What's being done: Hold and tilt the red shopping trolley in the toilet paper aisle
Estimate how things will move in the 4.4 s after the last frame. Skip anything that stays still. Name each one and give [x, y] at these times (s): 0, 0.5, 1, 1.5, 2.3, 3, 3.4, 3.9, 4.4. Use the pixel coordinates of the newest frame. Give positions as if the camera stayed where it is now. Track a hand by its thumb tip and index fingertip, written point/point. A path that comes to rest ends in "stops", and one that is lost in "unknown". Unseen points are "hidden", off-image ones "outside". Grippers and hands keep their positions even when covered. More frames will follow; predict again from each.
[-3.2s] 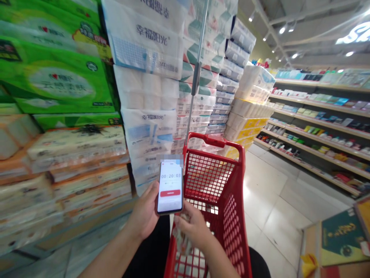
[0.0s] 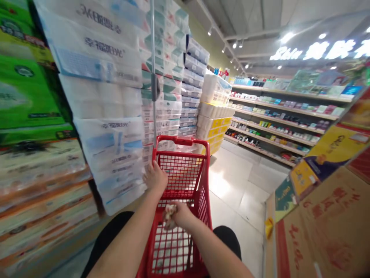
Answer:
red shopping trolley: [179, 202] [177, 189] [177, 190] [177, 191] [178, 199] [177, 218] [178, 220] [178, 219] [177, 217]
crumpled whitish cleaning cloth: [169, 217] [189, 152] [186, 155] [187, 160] [201, 169] [184, 184] [181, 193] [185, 189] [189, 189]
left hand: [162, 170]/[154, 161] [163, 167]/[157, 157] [163, 168]/[158, 158] [163, 168]/[161, 161] [180, 183]/[178, 181] [179, 189]/[178, 193] [178, 191]/[177, 194] stops
right hand: [166, 215]/[168, 208] [190, 154]/[187, 149] [187, 156]/[184, 150] [189, 162]/[186, 157] [204, 170]/[208, 166] [184, 191]/[182, 181] [185, 191]/[179, 188] [188, 195]/[182, 190] [188, 195]/[184, 188]

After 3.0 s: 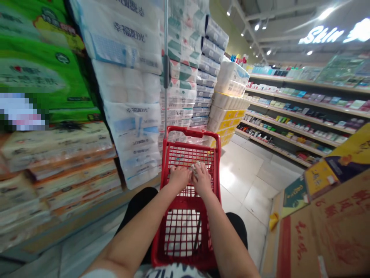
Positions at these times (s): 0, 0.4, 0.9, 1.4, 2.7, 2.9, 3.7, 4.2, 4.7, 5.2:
crumpled whitish cleaning cloth: [195, 168] [193, 175] [196, 173] [200, 173] [192, 172] [196, 169] [195, 171] [192, 172] [194, 171] [189, 180]
left hand: [191, 172]/[190, 176] [190, 173]/[189, 176] [189, 173]/[188, 176] [188, 175]/[190, 174] [184, 167]/[187, 163] stops
right hand: [195, 175]/[194, 166] [197, 175]/[191, 171] [199, 178]/[194, 173] [199, 178]/[195, 172] [197, 175]/[192, 168] [198, 175]/[198, 164] [196, 178]/[192, 170] [193, 178]/[194, 164] [196, 176]/[192, 168] [190, 178]/[187, 173]

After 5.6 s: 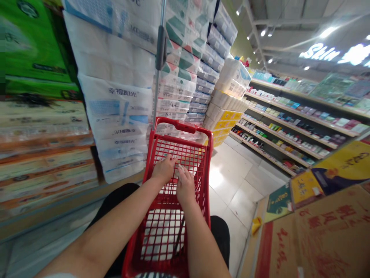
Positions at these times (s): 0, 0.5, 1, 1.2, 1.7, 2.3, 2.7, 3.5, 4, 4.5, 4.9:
red shopping trolley: [171, 198] [172, 198] [170, 199] [171, 199] [171, 198] [172, 195] [176, 189] stops
crumpled whitish cleaning cloth: [179, 173] [176, 179] [179, 174] [187, 170] [187, 171] [186, 168] [190, 166] [190, 166] [193, 162] [187, 165] [189, 164]
left hand: [173, 165]/[177, 160] [173, 166]/[177, 160] [173, 165]/[177, 160] [173, 166]/[178, 160] [174, 166]/[178, 158] [177, 162]/[181, 157] [181, 157]/[183, 154] [181, 155]/[181, 153] stops
right hand: [183, 179]/[179, 167] [174, 181]/[172, 171] [184, 177]/[179, 169] [186, 176]/[184, 167] [183, 179]/[183, 172] [185, 168]/[187, 171] [189, 168]/[190, 169] [190, 168]/[189, 170] [195, 167]/[197, 156] [192, 169]/[190, 157] [192, 170]/[189, 158]

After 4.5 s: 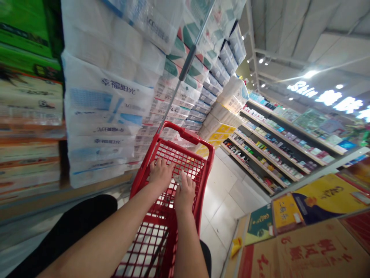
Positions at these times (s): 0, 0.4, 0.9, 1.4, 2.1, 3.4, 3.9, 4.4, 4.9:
crumpled whitish cleaning cloth: [179, 180] [181, 180] [183, 181] [181, 181] [186, 181] [179, 186] [183, 184] [173, 189] [174, 190]
right hand: [184, 186]/[184, 171] [184, 187]/[183, 173] [184, 187]/[184, 173] [183, 188]/[180, 175] [188, 186]/[188, 174] [182, 189]/[178, 177] [182, 188]/[178, 180] [174, 192]/[170, 186] [177, 193]/[172, 187]

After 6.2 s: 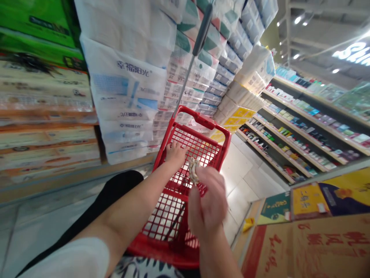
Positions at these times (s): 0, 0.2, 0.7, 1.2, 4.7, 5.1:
crumpled whitish cleaning cloth: [194, 170] [192, 167] [202, 148] [202, 156] hidden [194, 163]
right hand: [184, 185]/[188, 172] [191, 179]/[188, 167] [200, 153]/[199, 144] [199, 164]/[197, 155] unknown

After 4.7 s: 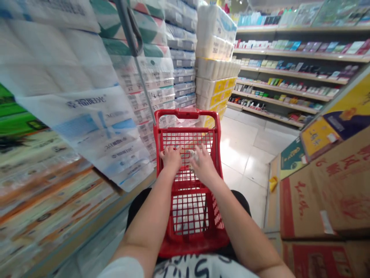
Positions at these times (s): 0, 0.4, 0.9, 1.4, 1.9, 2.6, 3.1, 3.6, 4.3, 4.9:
red shopping trolley: [190, 183] [190, 184] [192, 187] [193, 188] [193, 184] [195, 178] stops
crumpled whitish cleaning cloth: hidden [192, 156] [194, 158] [197, 160] [188, 172] [189, 166] [198, 163] [190, 168] [195, 163] [191, 166]
left hand: [178, 153]/[182, 148] [178, 153]/[182, 148] [183, 168]/[187, 159] [190, 183]/[188, 174] [183, 178]/[183, 167] [183, 172]/[185, 164] stops

